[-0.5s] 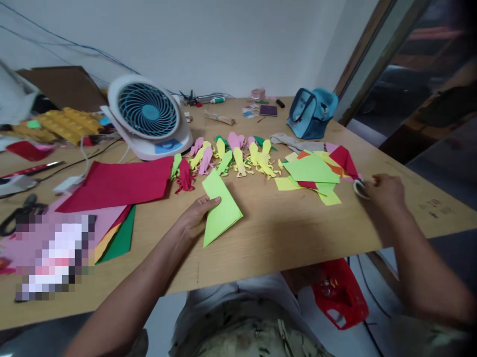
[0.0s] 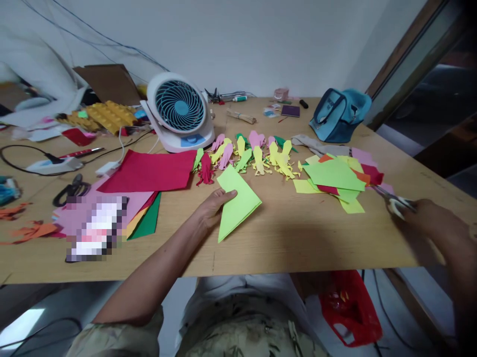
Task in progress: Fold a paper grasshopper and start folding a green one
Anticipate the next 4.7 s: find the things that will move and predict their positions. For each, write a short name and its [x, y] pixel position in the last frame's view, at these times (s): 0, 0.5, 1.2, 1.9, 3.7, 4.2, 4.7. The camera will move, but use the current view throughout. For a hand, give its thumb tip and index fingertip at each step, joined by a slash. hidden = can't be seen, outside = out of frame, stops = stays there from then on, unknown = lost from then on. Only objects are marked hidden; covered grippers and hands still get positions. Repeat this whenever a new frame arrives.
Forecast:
white-handled scissors: hidden [402, 221] [274, 244] [272, 242] hidden hidden [263, 238]
left hand: [240, 195]/[242, 191] [237, 193]/[239, 187] [235, 194]/[236, 188] [239, 200]/[239, 193] [239, 203]/[237, 193] [241, 206]/[238, 193] [242, 206]/[238, 192]

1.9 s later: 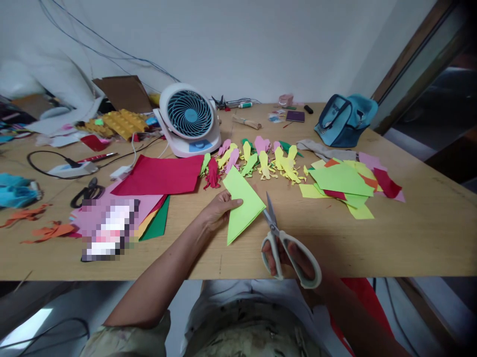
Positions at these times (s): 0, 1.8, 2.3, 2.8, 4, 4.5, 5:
lime green folded paper: [243, 203] [243, 204] [245, 206] [245, 207] [247, 210] stops
white-handled scissors: [282, 245] hidden hidden [273, 241] [273, 237] [274, 239] [273, 235]
left hand: [247, 203]/[246, 197] [247, 206]/[245, 197] [249, 209]/[246, 196] [250, 210]/[246, 195] [252, 215]/[250, 197] stops

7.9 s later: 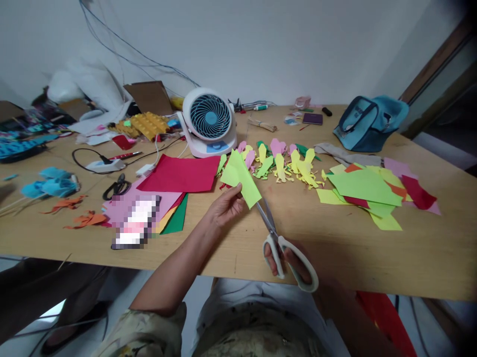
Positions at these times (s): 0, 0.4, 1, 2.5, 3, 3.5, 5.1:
white-handled scissors: [281, 249] [281, 242] [279, 237] hidden hidden hidden [314, 216]
lime green paper strip: hidden hidden hidden hidden hidden [267, 194] [384, 150]
right hand: [285, 251]/[269, 258] [285, 242]/[267, 250] [282, 238]/[265, 244] unknown

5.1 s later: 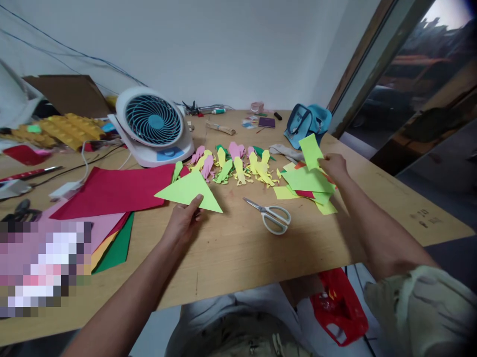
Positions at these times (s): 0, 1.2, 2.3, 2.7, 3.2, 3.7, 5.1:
lime green folded paper: [191, 191] [194, 191] [197, 193] [203, 197] [213, 199] [220, 194] [220, 214]
white-handled scissors: [270, 215] [270, 215] [278, 212] [299, 200] [305, 204] stops
lime green paper strip: [311, 152] [323, 194] stops
large lime green paper sheet: [307, 179] [309, 165] [300, 176] stops
left hand: [206, 196]/[200, 198] [208, 197]/[202, 203] [212, 200]/[207, 206] [216, 203]/[213, 207] [212, 201]/[210, 205] [200, 197]/[197, 193] [221, 214]/[220, 213]
right hand: [319, 161]/[318, 164] [318, 155]/[315, 159] [281, 214]/[276, 209] [298, 202]/[295, 200] [231, 217]/[231, 213] [242, 208]/[242, 197] [239, 214]/[236, 206]

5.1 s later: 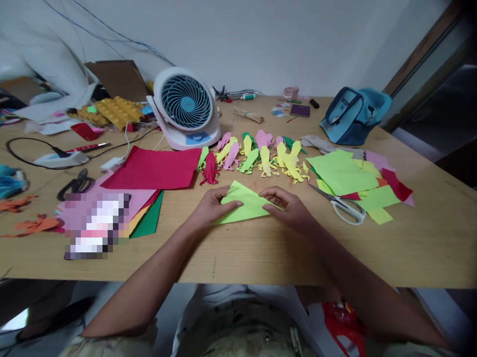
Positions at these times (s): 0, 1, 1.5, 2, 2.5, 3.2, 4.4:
lime green folded paper: [243, 203] [243, 209] [241, 209] [242, 210] [241, 209] [246, 211] [242, 218]
right hand: [263, 206]/[260, 197] [262, 201]/[267, 206] [264, 197]/[267, 204] [272, 190]/[279, 199] [260, 212]/[258, 203] [265, 204]/[265, 202] [266, 216]/[270, 217]

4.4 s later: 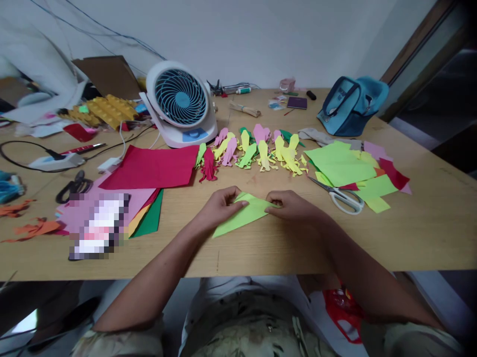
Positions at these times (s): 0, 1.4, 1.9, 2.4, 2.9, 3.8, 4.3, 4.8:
lime green folded paper: [243, 212] [258, 227] stops
left hand: [249, 203]/[241, 205] [256, 237]/[260, 207] [256, 241]/[267, 228] [258, 240]/[267, 228] [253, 237]/[258, 234] [246, 217]/[242, 223] stops
right hand: [267, 210]/[271, 210] [286, 226]/[274, 223] [291, 237]/[278, 233] [276, 227]/[274, 229] [287, 224]/[283, 228] [293, 223]/[290, 222] stops

